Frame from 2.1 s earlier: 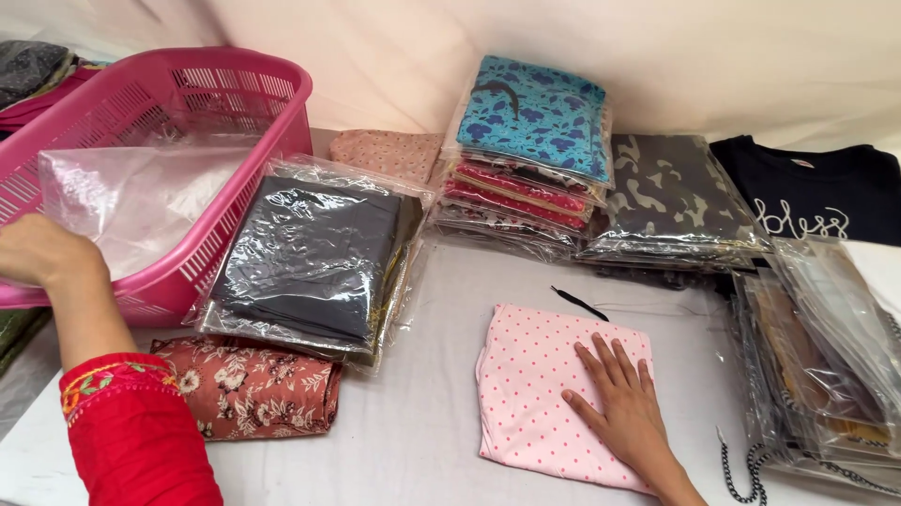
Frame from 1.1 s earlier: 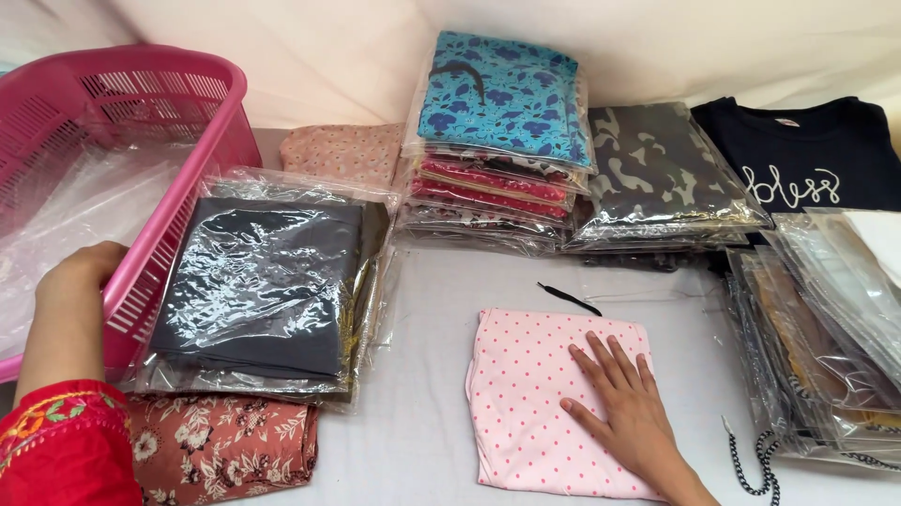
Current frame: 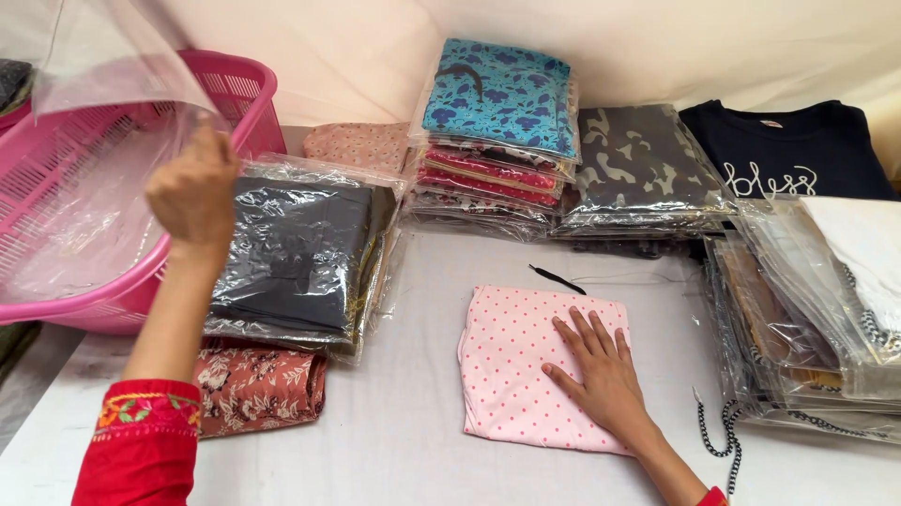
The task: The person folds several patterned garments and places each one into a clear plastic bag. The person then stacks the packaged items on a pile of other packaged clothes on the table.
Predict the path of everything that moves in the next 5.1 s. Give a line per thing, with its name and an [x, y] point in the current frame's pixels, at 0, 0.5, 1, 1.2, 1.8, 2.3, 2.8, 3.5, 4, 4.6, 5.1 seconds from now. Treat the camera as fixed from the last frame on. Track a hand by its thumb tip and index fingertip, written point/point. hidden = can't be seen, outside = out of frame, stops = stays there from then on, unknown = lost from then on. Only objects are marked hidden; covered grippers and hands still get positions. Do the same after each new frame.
pink polka-dot garment: [543, 368] [543, 368] [543, 368] [543, 368] [613, 297] [633, 266] [549, 355] [548, 373] [564, 377] [571, 394] [722, 397]
clear plastic bag: [120, 70] [496, 382] [484, 372] [479, 382] [477, 408] [491, 366] [464, 368] [464, 368] [464, 368] [464, 368] [494, 355]
left hand: [218, 132]/[198, 130] [474, 459]/[472, 449] [526, 438]/[529, 374] [508, 466]/[490, 431] outside/[540, 423] [572, 404]/[550, 323] [559, 395]/[526, 324] [476, 343]/[501, 343] [499, 362]/[494, 331] [515, 364]/[511, 323] [569, 418]/[552, 351]
right hand: [547, 369]/[557, 321] [563, 362]/[566, 324] [555, 335]/[558, 286] [557, 333]/[562, 295] [621, 297]/[639, 249] [675, 283]/[710, 234] [584, 365]/[572, 342] [610, 346]/[625, 320] [597, 353]/[632, 316] [566, 394]/[596, 334] [723, 405]/[805, 355]

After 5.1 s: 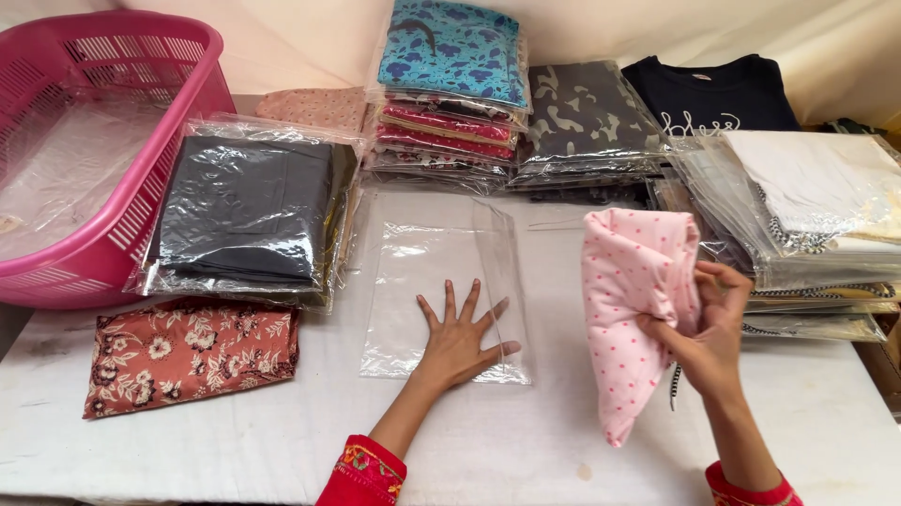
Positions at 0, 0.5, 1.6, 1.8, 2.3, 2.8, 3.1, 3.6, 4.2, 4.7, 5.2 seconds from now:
pink polka-dot garment: [641, 309] [669, 329] [628, 358] [624, 360] [632, 353] [634, 344] [632, 349] [606, 344] [600, 347] [580, 344] [560, 346]
clear plastic bag: [443, 288] [446, 290] [456, 295] [447, 305] [417, 406] [440, 291] [441, 296] [431, 291] [421, 293] [422, 285] [415, 294]
left hand: [517, 348]/[501, 295] [522, 346]/[528, 329] [518, 392]/[517, 343] [470, 421]/[477, 377] [473, 372]/[476, 360] [524, 263]/[539, 239] [512, 371]/[521, 319] [506, 320]/[515, 294] [491, 301]/[500, 281] [498, 314]/[507, 283] [504, 322]/[516, 290]
right hand: [641, 316]/[702, 265] [679, 342]/[746, 279] [630, 357]/[637, 306] [626, 358]/[629, 307] [636, 350]/[656, 299] [637, 342]/[662, 295] [636, 343]/[659, 297] [618, 351]/[626, 302] [615, 356]/[602, 307] [582, 346]/[560, 298] [529, 398]/[518, 343]

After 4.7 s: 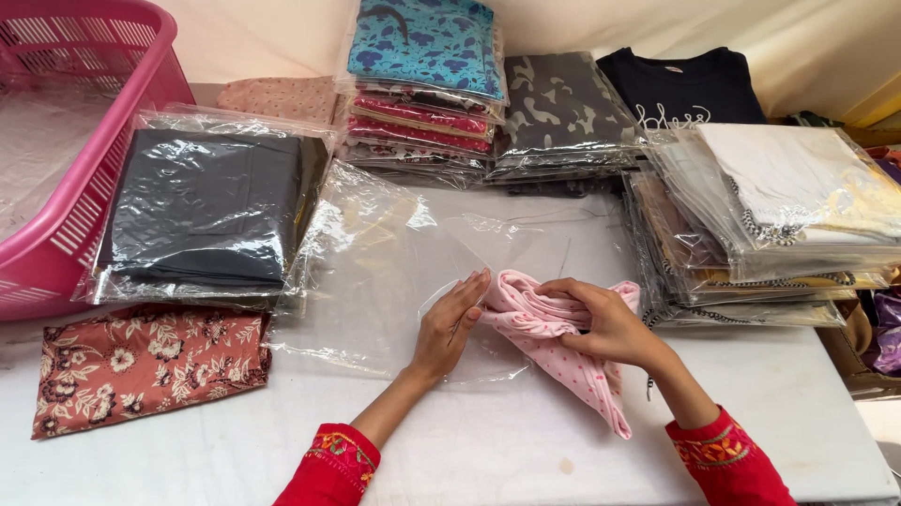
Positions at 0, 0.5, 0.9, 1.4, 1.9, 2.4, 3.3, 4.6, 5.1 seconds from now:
pink polka-dot garment: [560, 335] [540, 337] [536, 330] [500, 326] [456, 300] [486, 328] [405, 296] [454, 297] [441, 302]
clear plastic bag: [401, 281] [395, 291] [400, 284] [411, 281] [412, 280] [423, 296] [426, 306] [470, 324] [462, 334]
left hand: [479, 307]/[488, 275] [485, 315]/[496, 283] [490, 320]/[506, 293] [430, 285]/[433, 245] [479, 320]/[464, 274] [509, 366]/[520, 322] [503, 368]/[523, 328] [407, 278]/[394, 254] [478, 338]/[470, 286]
right hand: [563, 337]/[540, 290] [512, 390]/[499, 335] [477, 358]/[468, 339] [485, 349]/[463, 320] [436, 328]/[422, 286] [499, 369]/[482, 318] [403, 331]/[384, 298] [446, 373]/[427, 315] [580, 420]/[556, 385]

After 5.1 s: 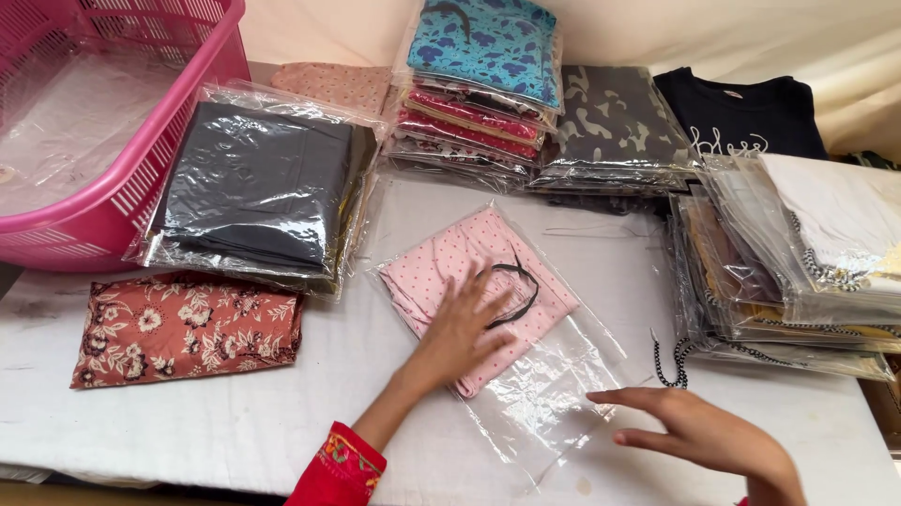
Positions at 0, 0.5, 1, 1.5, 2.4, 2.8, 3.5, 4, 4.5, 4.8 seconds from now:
pink polka-dot garment: [479, 295] [474, 287] [486, 261] [483, 261] [483, 261] [483, 261] [479, 252] [462, 211] [510, 283] [500, 283]
clear plastic bag: [497, 330] [494, 325] [493, 302] [498, 308] [479, 262] [481, 259] [479, 255] [461, 211] [509, 287] [499, 287]
left hand: [512, 336]/[509, 283] [504, 406]/[499, 355] [445, 320]/[449, 289] [424, 391]/[439, 365] [419, 309]/[412, 284] [461, 317]/[461, 272] [458, 328]/[460, 299] [479, 292]/[439, 260] [451, 320]/[458, 313] [437, 310]/[420, 294]
right hand: [612, 432]/[587, 393] [540, 342]/[524, 315] [531, 338]/[526, 299] [609, 343]/[573, 329] [559, 282]/[559, 279] [553, 285]/[566, 250] [506, 338]/[518, 263] [518, 247]/[511, 219] [608, 302]/[597, 296] [585, 274]/[582, 270]

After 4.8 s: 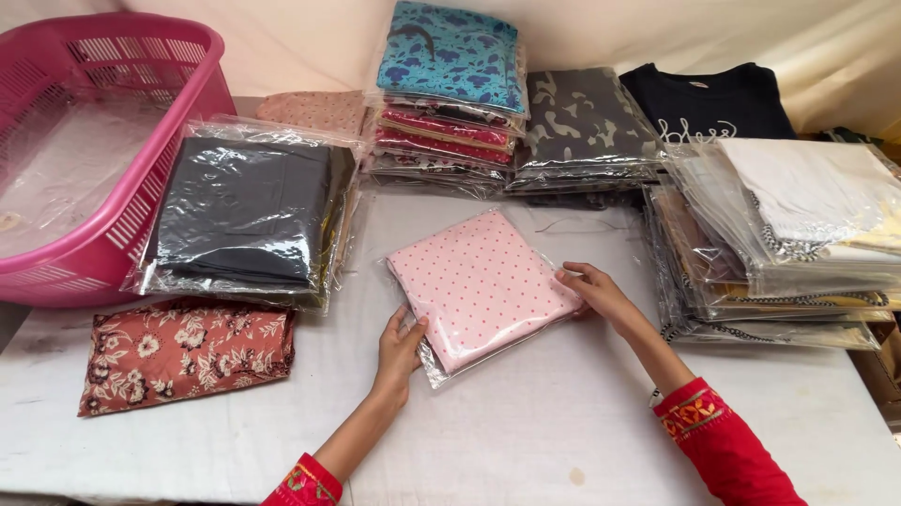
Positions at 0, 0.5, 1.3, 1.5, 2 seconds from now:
pink polka-dot garment: [483, 288] [474, 117] [457, 61] [453, 70] [453, 74]
clear plastic bag: [483, 292] [474, 118] [455, 63] [451, 72] [451, 76]
left hand: [423, 320]/[408, 306] [395, 149]/[332, 104] [430, 84]/[416, 64] [439, 52]/[426, 27] [448, 67]/[426, 40]
right hand: [564, 272]/[564, 269] [556, 166]/[562, 147] [506, 78]/[533, 63] [490, 41]/[512, 19] [460, 59]/[474, 37]

